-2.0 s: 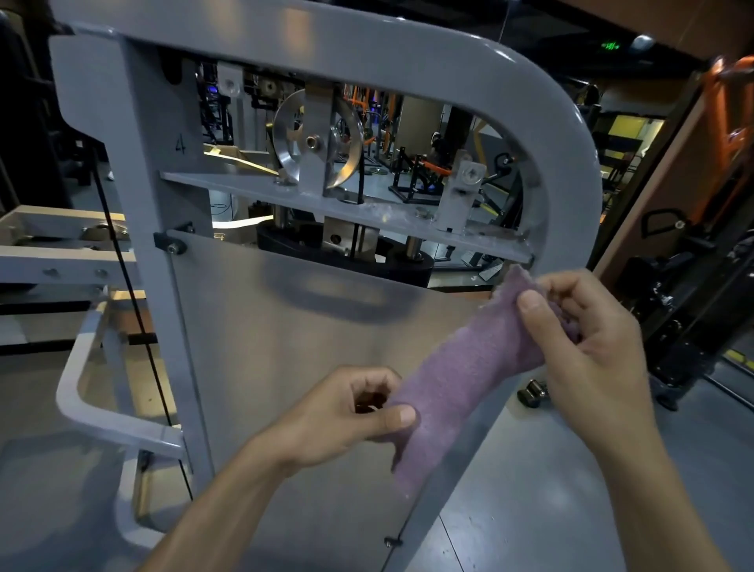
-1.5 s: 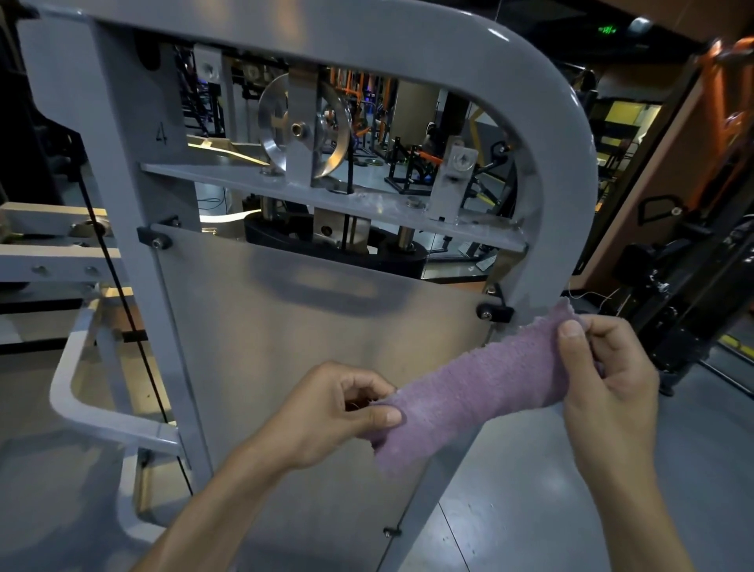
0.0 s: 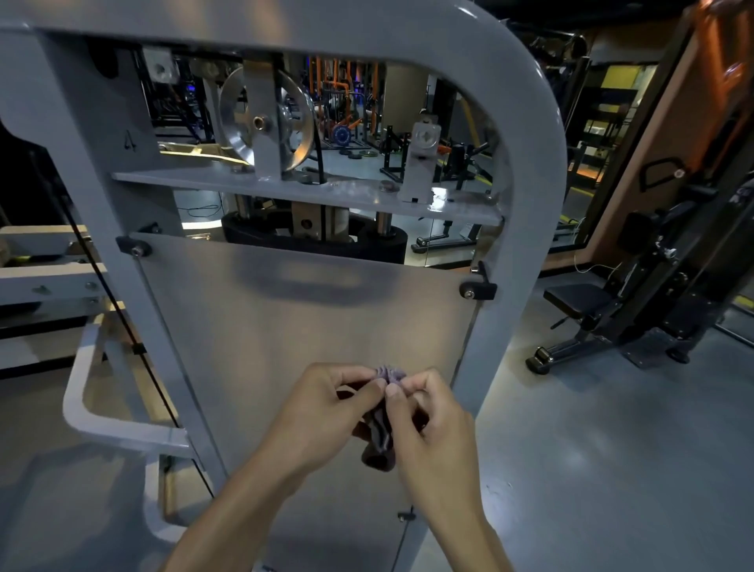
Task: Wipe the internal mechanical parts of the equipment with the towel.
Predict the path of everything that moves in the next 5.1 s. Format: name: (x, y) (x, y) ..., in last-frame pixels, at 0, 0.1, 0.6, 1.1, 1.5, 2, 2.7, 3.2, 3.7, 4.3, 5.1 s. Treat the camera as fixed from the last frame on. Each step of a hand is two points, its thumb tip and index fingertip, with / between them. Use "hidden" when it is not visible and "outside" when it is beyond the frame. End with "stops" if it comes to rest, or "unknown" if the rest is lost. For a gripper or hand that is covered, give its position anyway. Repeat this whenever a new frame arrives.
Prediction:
small purple towel: (382, 419) (379, 424) (399, 403) (362, 376) (312, 312) (281, 295) (263, 291) (219, 246) (250, 265) (246, 279) (304, 230)
left hand: (383, 381)/(402, 390) (384, 376)/(405, 400) (299, 325)/(323, 370) (344, 349)/(373, 343) (310, 295)/(327, 292) (281, 281)/(294, 263) (256, 279)/(278, 276) (211, 219)/(228, 212) (237, 244)/(243, 242) (192, 200)/(268, 178) (221, 210)/(236, 212)
right hand: (393, 384)/(397, 403) (384, 386)/(395, 404) (417, 365)/(410, 368) (374, 320)/(358, 315) (308, 313)/(318, 320) (250, 340)/(279, 319) (260, 291)/(281, 281) (251, 236)/(240, 207) (241, 251)/(283, 234) (220, 276)/(228, 263) (313, 220)/(313, 209)

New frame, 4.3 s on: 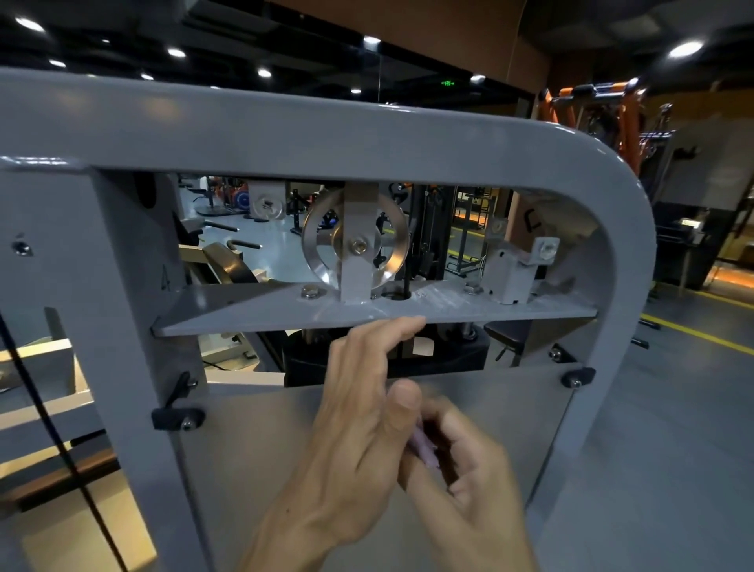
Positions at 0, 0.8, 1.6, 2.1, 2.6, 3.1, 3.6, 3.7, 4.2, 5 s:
small purple towel: (424, 446) (487, 372) (423, 309) (427, 304) (425, 283) (422, 277) (430, 253) (427, 251) (421, 265) (433, 286)
left hand: (406, 378)/(426, 318) (385, 367)/(394, 363) (345, 324)/(356, 309) (349, 325)/(354, 301) (349, 322)/(352, 302) (348, 323)/(350, 301) (348, 321)/(349, 303) (350, 321)/(350, 303) (349, 321)/(354, 304) (342, 324)/(346, 320)
right hand: (386, 449)/(383, 426) (498, 360)/(492, 347) (454, 329)/(425, 305) (453, 303)/(412, 296) (439, 278)/(422, 279) (427, 269)/(420, 271) (437, 247)/(414, 236) (436, 252)/(412, 244) (426, 261)/(419, 263) (423, 286)/(415, 302)

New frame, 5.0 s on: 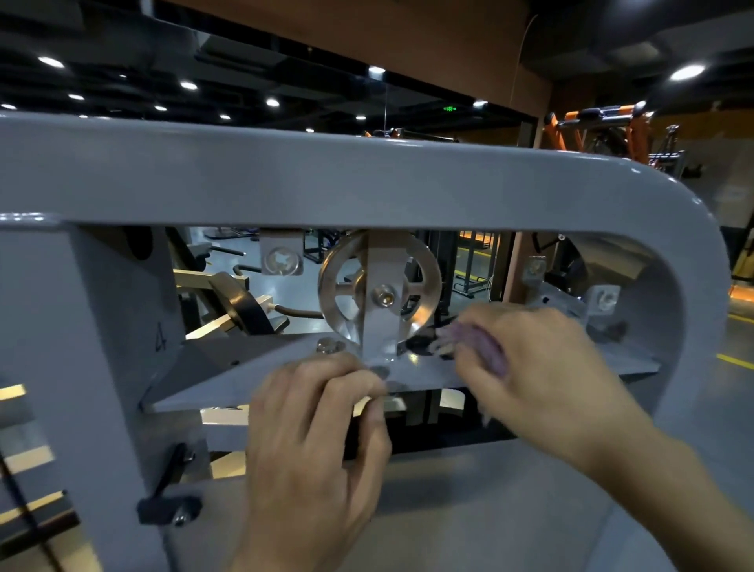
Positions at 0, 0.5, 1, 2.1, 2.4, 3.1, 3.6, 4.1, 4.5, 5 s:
small purple towel: (477, 348) (410, 364) (322, 364) (294, 365) (287, 365) (318, 364) (318, 367) (288, 364) (221, 363) (198, 341)
left hand: (367, 394)/(371, 386) (292, 409)/(298, 396) (298, 428)/(293, 396) unknown
right hand: (464, 346)/(456, 369) (393, 369)/(409, 372) (341, 384)/(323, 376) unknown

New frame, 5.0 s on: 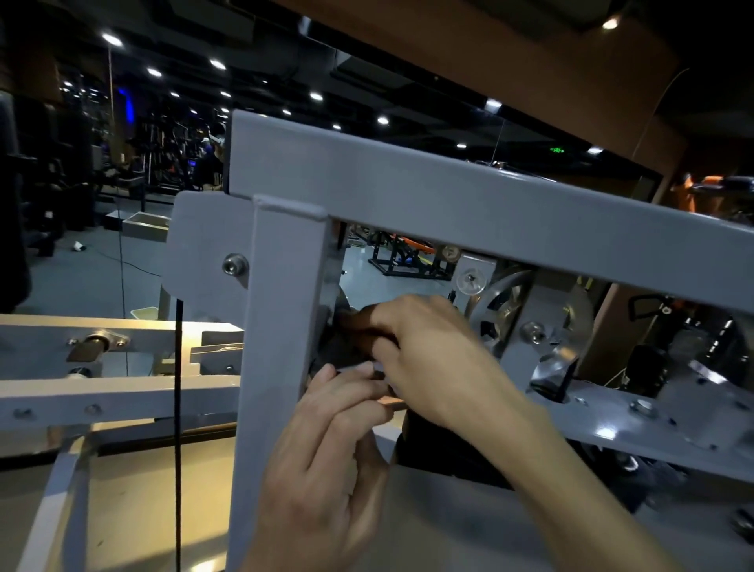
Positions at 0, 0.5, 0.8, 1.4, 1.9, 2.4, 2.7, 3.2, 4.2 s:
small purple towel: (351, 329) (356, 330) (404, 371) (527, 358) (646, 345) (628, 347) (587, 370) (514, 345) outside
left hand: (367, 422)/(390, 406) (363, 433)/(395, 412) (384, 439)/(399, 397) unknown
right hand: (379, 341)/(353, 341) (387, 341)/(365, 349) (424, 372)/(393, 367) unknown

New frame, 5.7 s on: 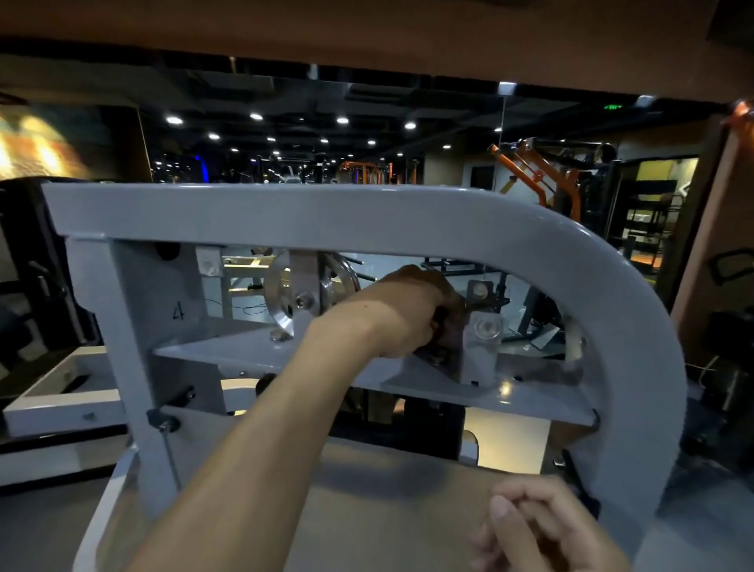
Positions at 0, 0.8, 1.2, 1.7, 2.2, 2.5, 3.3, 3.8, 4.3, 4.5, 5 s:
small purple towel: (441, 336) (447, 346) (429, 346) (438, 360) (415, 380) (366, 305) (447, 395) (486, 406) (549, 407) (583, 400) (581, 389)
left hand: (423, 312)/(459, 313) (407, 356)/(438, 359) (417, 351)/(452, 336) (386, 362)/(440, 369) (400, 381)/(418, 369) (371, 317)/(398, 292) (440, 402)/(454, 382) (484, 414)/(485, 385) (540, 436)/(556, 410) (582, 433)/(599, 406) (571, 414)/(582, 411)
right hand: (477, 511)/(480, 527) (485, 493)/(463, 479) (490, 489)/(467, 475) (492, 489)/(476, 478) (484, 500)/(472, 485) (481, 508)/(472, 493) (529, 536)/(518, 518) (603, 543)/(595, 527) (611, 570)/(607, 556) (598, 560)/(594, 548) (579, 546)/(569, 542)

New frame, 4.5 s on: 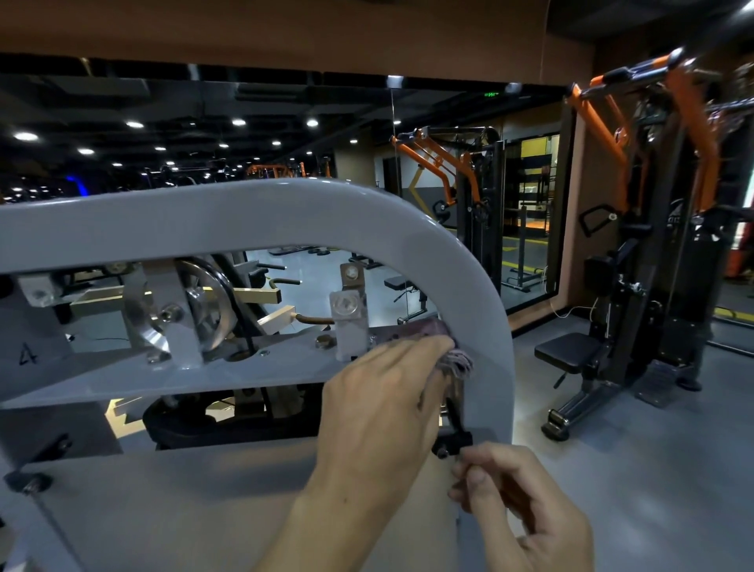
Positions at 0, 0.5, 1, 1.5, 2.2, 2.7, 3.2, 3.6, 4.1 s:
small purple towel: (436, 349) (432, 340) (425, 351) (424, 467) (414, 345) (388, 327) (379, 330) (387, 339) (391, 344)
left hand: (437, 376)/(449, 351) (426, 363)/(436, 358) (416, 373)/(439, 361) (414, 445)/(432, 428) (312, 362)/(323, 343) (313, 358)/(326, 343) (315, 353)/(323, 339) stops
right hand: (472, 479)/(457, 469) (450, 472)/(435, 471) (457, 477)/(434, 481) (436, 469)/(459, 398) (427, 337)/(410, 330) (384, 377)/(389, 362) (363, 397)/(383, 351) (375, 436)/(395, 374) (366, 444)/(414, 381)

